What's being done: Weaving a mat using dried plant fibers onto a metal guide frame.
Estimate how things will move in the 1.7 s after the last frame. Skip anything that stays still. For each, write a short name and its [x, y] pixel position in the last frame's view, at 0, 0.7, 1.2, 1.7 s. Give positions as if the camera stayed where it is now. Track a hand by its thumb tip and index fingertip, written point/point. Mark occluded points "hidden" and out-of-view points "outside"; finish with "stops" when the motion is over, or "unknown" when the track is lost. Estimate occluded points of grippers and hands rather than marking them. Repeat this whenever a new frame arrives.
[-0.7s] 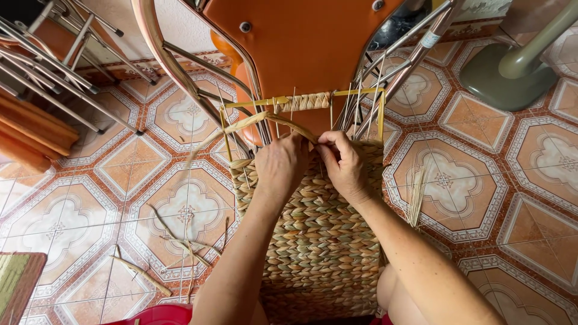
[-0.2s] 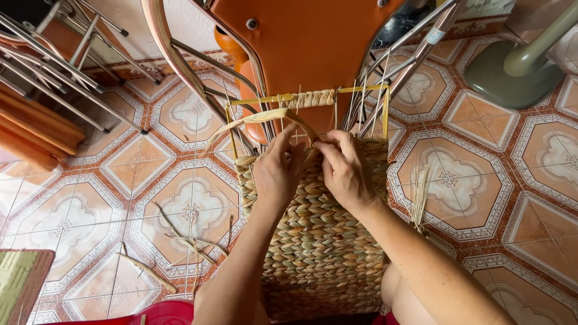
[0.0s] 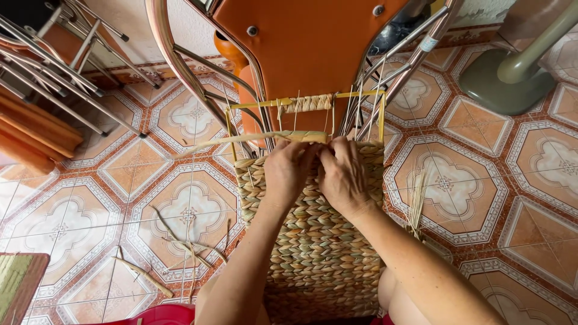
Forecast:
long dried plant fiber strand: [257, 136] [279, 207] [308, 228] [368, 199]
left hand: [316, 148]/[309, 140] [306, 154]/[301, 144] [304, 150]/[301, 148] [289, 144]/[292, 148]
right hand: [328, 160]/[325, 155] [322, 146]/[317, 144] [313, 144]/[316, 145] [318, 147]/[320, 145]

